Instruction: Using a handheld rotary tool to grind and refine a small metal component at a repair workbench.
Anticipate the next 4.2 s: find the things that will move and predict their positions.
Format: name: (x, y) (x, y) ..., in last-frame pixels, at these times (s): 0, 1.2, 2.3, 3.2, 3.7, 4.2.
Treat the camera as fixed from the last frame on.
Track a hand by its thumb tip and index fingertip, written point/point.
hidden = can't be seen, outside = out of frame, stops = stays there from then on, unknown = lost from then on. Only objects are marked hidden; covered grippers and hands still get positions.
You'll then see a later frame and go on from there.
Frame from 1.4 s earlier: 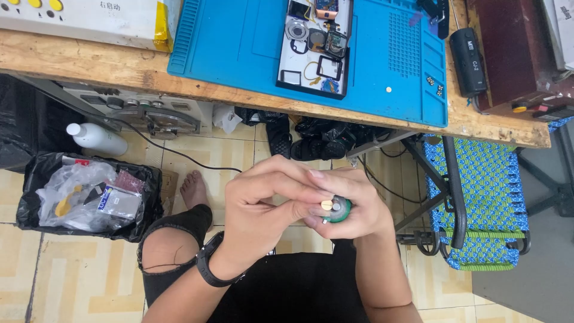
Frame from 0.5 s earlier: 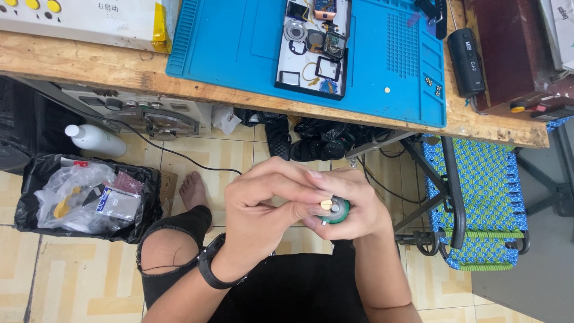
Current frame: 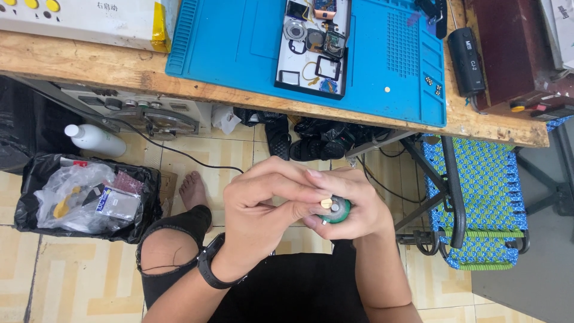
left hand: (319, 202)/(319, 197) (323, 203)/(322, 196) (320, 198)/(325, 194) (321, 198)/(326, 191) (322, 202)/(327, 195) (327, 201)/(331, 194)

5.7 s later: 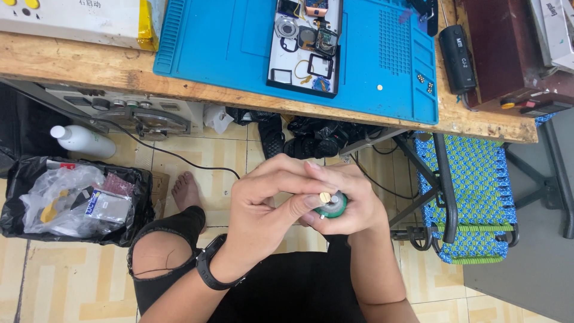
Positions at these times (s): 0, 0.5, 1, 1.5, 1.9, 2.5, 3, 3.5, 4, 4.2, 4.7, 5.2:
green rotary tool: (333, 206) (333, 206) (331, 207) (329, 207) (331, 207) (333, 207) (334, 207) (334, 207) (334, 208) (335, 205) (363, 194) (360, 189)
left hand: (321, 197)/(326, 190) (316, 194)/(324, 187) (316, 196)/(322, 191) (313, 198)/(315, 191) (315, 199)/(315, 192) (317, 198)/(315, 193) (318, 200)/(318, 193) (316, 199)/(319, 192) (318, 199)/(318, 192) (320, 200)/(323, 193) (316, 196)/(329, 194) (324, 191)/(329, 176)
right hand: (302, 211)/(308, 165) (301, 212)/(308, 165) (301, 213)/(307, 168) (299, 214)/(303, 169) (301, 216)/(302, 171) (302, 215)/(303, 172) (303, 214)/(304, 172) (302, 215)/(305, 173) (302, 215)/(305, 173) (305, 212)/(307, 169) (341, 204)/(357, 151) (332, 189)/(345, 148)

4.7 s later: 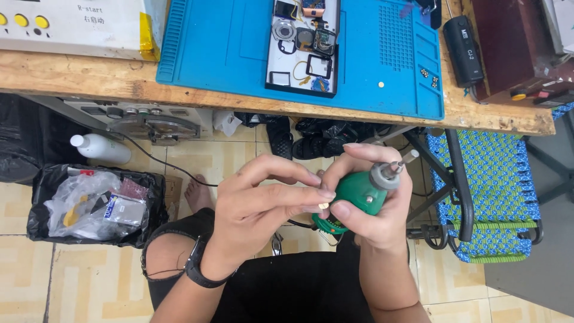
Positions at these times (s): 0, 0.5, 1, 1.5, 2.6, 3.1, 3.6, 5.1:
green rotary tool: (357, 196) (356, 191) (341, 202) (328, 208) (329, 207) (331, 207) (349, 188) (330, 207)
small round gold metal component: (323, 205) (323, 191) (306, 198) (311, 205) (315, 205) (315, 202) (317, 189) (315, 209)
left hand: (311, 199)/(322, 196) (319, 193)/(323, 178) (306, 201)/(303, 193) (306, 205)/(306, 197) (309, 202)/(312, 195) (307, 201)/(310, 194) (303, 181)/(318, 181) (308, 208)/(309, 201)
right hand: (336, 206)/(350, 152) (327, 191)/(339, 149) (310, 217)/(322, 165) (298, 209)/(303, 177) (299, 211)/(302, 176) (301, 212)/(304, 174) (325, 191)/(336, 141) (298, 207)/(308, 179)

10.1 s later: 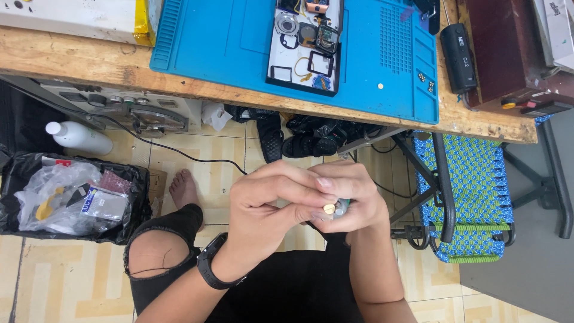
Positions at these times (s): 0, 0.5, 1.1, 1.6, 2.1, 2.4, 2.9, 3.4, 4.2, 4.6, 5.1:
green rotary tool: (339, 208) (340, 208) (341, 210) (342, 212) (342, 213) (342, 214) (341, 213) (340, 212) (342, 213) (368, 195) (363, 193)
small round gold metal component: (329, 208) (331, 210) (332, 212) (332, 214) (333, 213) (333, 214) (333, 213) (332, 212) (336, 213) (325, 195) (328, 193)
left hand: (325, 210)/(324, 200) (327, 213)/(326, 203) (328, 213)/(326, 203) (327, 213)/(328, 206) (324, 209)/(335, 202) (327, 209)/(336, 205) (326, 209)/(335, 202) (326, 209)/(334, 205) (329, 211)/(338, 204) (314, 193)/(327, 186) (324, 197)/(325, 179)
right hand: (305, 207)/(319, 183) (306, 211)/(320, 183) (306, 215)/(320, 186) (307, 216)/(326, 189) (309, 216)/(327, 186) (307, 214)/(328, 186) (308, 211)/(327, 185) (307, 212)/(326, 184) (309, 212)/(330, 182) (346, 208)/(368, 148) (332, 194)/(349, 146)

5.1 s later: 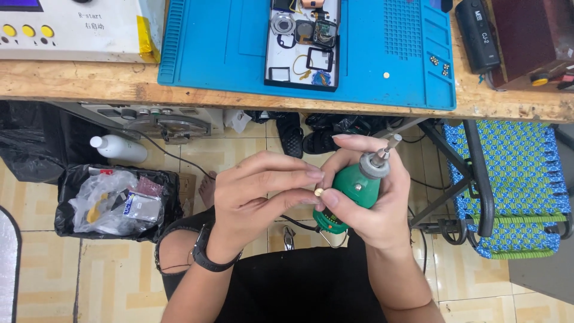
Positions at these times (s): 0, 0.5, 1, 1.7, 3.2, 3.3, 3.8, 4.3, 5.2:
green rotary tool: (354, 190) (347, 212) (324, 230) (321, 226) (322, 223) (322, 223) (325, 217) (385, 150) (216, 33)
small round gold metal component: (319, 192) (299, 187) (289, 187) (291, 186) (291, 186) (291, 187) (282, 181) (237, 190) (147, 210)
left hand: (317, 196)/(314, 179) (297, 190)/(293, 184) (285, 188)/(284, 183) (285, 189)/(283, 184) (289, 188)/(282, 185) (291, 191)/(282, 185) (282, 183)/(272, 180) (351, 217)/(355, 211) (152, 205)/(140, 213)
right hand: (323, 193)/(338, 144) (323, 214)/(313, 136) (299, 243)/(277, 175) (294, 240)/(273, 173) (292, 238)/(274, 167) (293, 238)/(275, 167) (297, 230)/(283, 156) (416, 111)/(401, 114) outside

